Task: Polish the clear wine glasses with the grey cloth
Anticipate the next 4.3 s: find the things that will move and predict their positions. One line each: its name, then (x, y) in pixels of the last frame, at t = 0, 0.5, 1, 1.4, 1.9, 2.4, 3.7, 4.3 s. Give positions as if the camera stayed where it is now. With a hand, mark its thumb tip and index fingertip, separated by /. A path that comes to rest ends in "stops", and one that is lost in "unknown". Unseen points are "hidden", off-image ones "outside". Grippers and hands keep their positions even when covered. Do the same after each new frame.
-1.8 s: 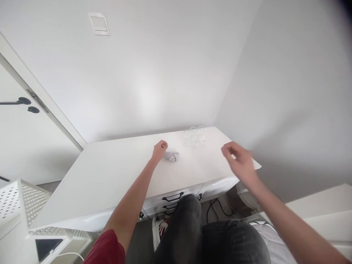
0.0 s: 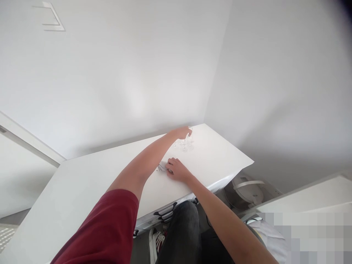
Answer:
grey cloth: (163, 167) (167, 168) (166, 167) (166, 166) (167, 166) (167, 165) (166, 164) (177, 160)
clear wine glass: hidden hidden hidden hidden hidden hidden (112, 151) (149, 163)
bunch of clear wine glasses: (185, 142) (173, 147) (140, 156) (115, 167) (104, 172) (104, 172) (98, 173) (98, 173)
left hand: (183, 137)/(189, 138) (172, 140)/(177, 140) (137, 153)/(143, 151) (112, 164)/(119, 160) (101, 168)/(108, 164) (102, 168)/(110, 165) (125, 149)/(121, 143) (137, 153)/(145, 150)
right hand: (169, 171)/(168, 171) (172, 171)/(172, 172) (172, 171)/(173, 172) (172, 171)/(174, 171) (172, 170)/(175, 171) (171, 170)/(175, 171) (169, 171)/(170, 167) (182, 153)/(180, 159)

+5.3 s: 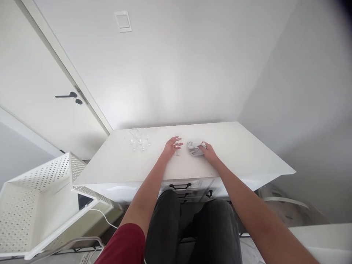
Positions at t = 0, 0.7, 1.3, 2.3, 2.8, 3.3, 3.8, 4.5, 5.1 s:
grey cloth: (195, 148) (189, 135) (183, 129) (184, 131) (190, 124) (186, 126) (182, 129) stops
clear wine glass: (177, 146) (173, 132) (176, 133) (180, 134) (175, 131) (177, 134) (177, 131) stops
left hand: (175, 137)/(179, 137) (175, 131)/(173, 124) (179, 137)/(177, 127) (181, 138)/(180, 130) (177, 134)/(172, 126) (178, 137)/(176, 132) (169, 129)/(168, 134) (168, 132)/(166, 134) (172, 132)/(168, 134)
right hand: (198, 146)/(200, 146) (194, 133)/(196, 135) (186, 125)/(186, 127) (185, 131)/(189, 133) (196, 124)/(196, 123) unknown

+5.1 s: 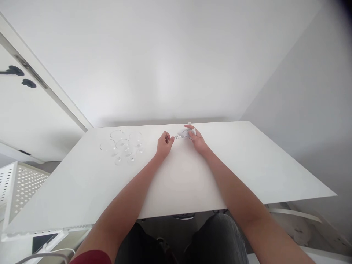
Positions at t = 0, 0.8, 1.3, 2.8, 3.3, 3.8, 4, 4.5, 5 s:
grey cloth: (185, 133) (188, 135) (189, 134) (191, 126) (187, 128) (189, 134) (189, 134) (186, 132) (188, 137)
clear wine glass: (180, 135) (182, 137) (182, 136) (185, 133) (184, 134) (189, 138) (186, 138) (183, 134) (185, 139)
left hand: (173, 138)/(168, 141) (173, 138)/(169, 141) (174, 138)/(170, 142) (181, 140)/(179, 148) (180, 142)/(178, 146) (182, 144)/(180, 149) (181, 143)/(179, 149) (177, 138)/(176, 145) (181, 143)/(178, 149)
right hand: (190, 130)/(186, 126) (192, 130)/(187, 130) (193, 129)/(189, 130) (196, 131)/(190, 126) (189, 137)/(190, 127) (196, 128)/(192, 127) (197, 131)/(191, 128) (185, 135)/(187, 124) (191, 132)/(187, 129)

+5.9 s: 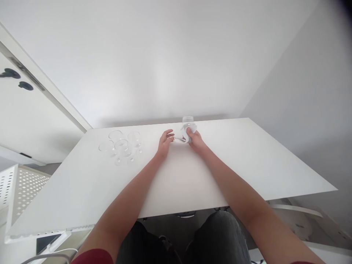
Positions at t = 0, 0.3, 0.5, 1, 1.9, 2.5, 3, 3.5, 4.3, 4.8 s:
grey cloth: (188, 128) (177, 151) (177, 146) (177, 139) (183, 133) (184, 135) (183, 133) (183, 133) (179, 147) (183, 144)
clear wine glass: (177, 137) (173, 137) (174, 136) (171, 136) (173, 135) (177, 139) (175, 137) (175, 137) (168, 133) (169, 133)
left hand: (175, 136)/(176, 132) (174, 135)/(178, 131) (176, 136)/(177, 131) (175, 135)/(173, 129) (181, 140)/(171, 131) (185, 146)/(179, 135) (183, 143)/(175, 131) (183, 143)/(175, 131) (171, 132)/(169, 127) (169, 131)/(173, 128)
right hand: (187, 128)/(184, 130) (177, 140)/(175, 144) (174, 144)/(175, 142) (177, 141)/(176, 138) (186, 129)/(184, 129) (184, 131)/(185, 132) (186, 129)/(181, 127) (183, 131)/(181, 130) (177, 140)/(175, 140) (183, 132)/(184, 137)

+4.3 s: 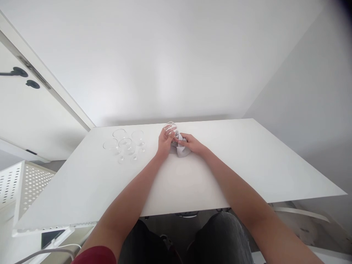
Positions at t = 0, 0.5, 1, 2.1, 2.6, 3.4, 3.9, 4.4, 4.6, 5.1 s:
grey cloth: (181, 147) (185, 143) (183, 151) (203, 148) (164, 150) (190, 146) (190, 132) (181, 140) (184, 137) (192, 126)
clear wine glass: (172, 132) (172, 132) (172, 132) (219, 126) stops
clear wine glass: (139, 139) (139, 139) (139, 139) (139, 139) (139, 139) (182, 130) (174, 130) (165, 127) (165, 128) (173, 128)
left hand: (174, 131)/(172, 126) (172, 131)/(176, 128) (176, 133)/(171, 125) (180, 135)/(169, 143) unknown
right hand: (180, 140)/(178, 140) (186, 131)/(187, 137) (182, 147)/(174, 143) (207, 141)/(209, 139) (164, 146)/(157, 132) (190, 129)/(190, 130) (195, 122)/(189, 123) (181, 139)/(178, 129) (185, 130)/(185, 129) (201, 121)/(198, 123)

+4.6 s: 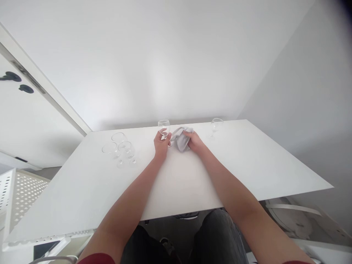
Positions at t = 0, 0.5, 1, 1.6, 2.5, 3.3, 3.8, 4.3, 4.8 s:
grey cloth: (182, 139) (190, 128) (183, 134) (182, 135) (182, 134) (180, 130) (185, 131) (175, 133) (182, 136)
clear wine glass: (164, 130) (172, 130) (178, 137) (178, 137) (178, 136) (173, 131) (174, 132) (180, 135) (180, 136)
left hand: (172, 133)/(168, 130) (174, 135)/(170, 129) (180, 141)/(176, 134) (181, 142)/(176, 136) (181, 141)/(176, 136) (170, 132)/(175, 134) (170, 132)/(177, 139) (178, 135)/(183, 144) (181, 138)/(180, 146)
right hand: (183, 132)/(183, 131) (199, 123)/(195, 124) (182, 133)/(181, 124) (181, 134)/(178, 130) (185, 129)/(179, 128) (192, 125)/(185, 130) (187, 128)/(186, 126) (187, 131)/(183, 133) (183, 134)/(182, 132)

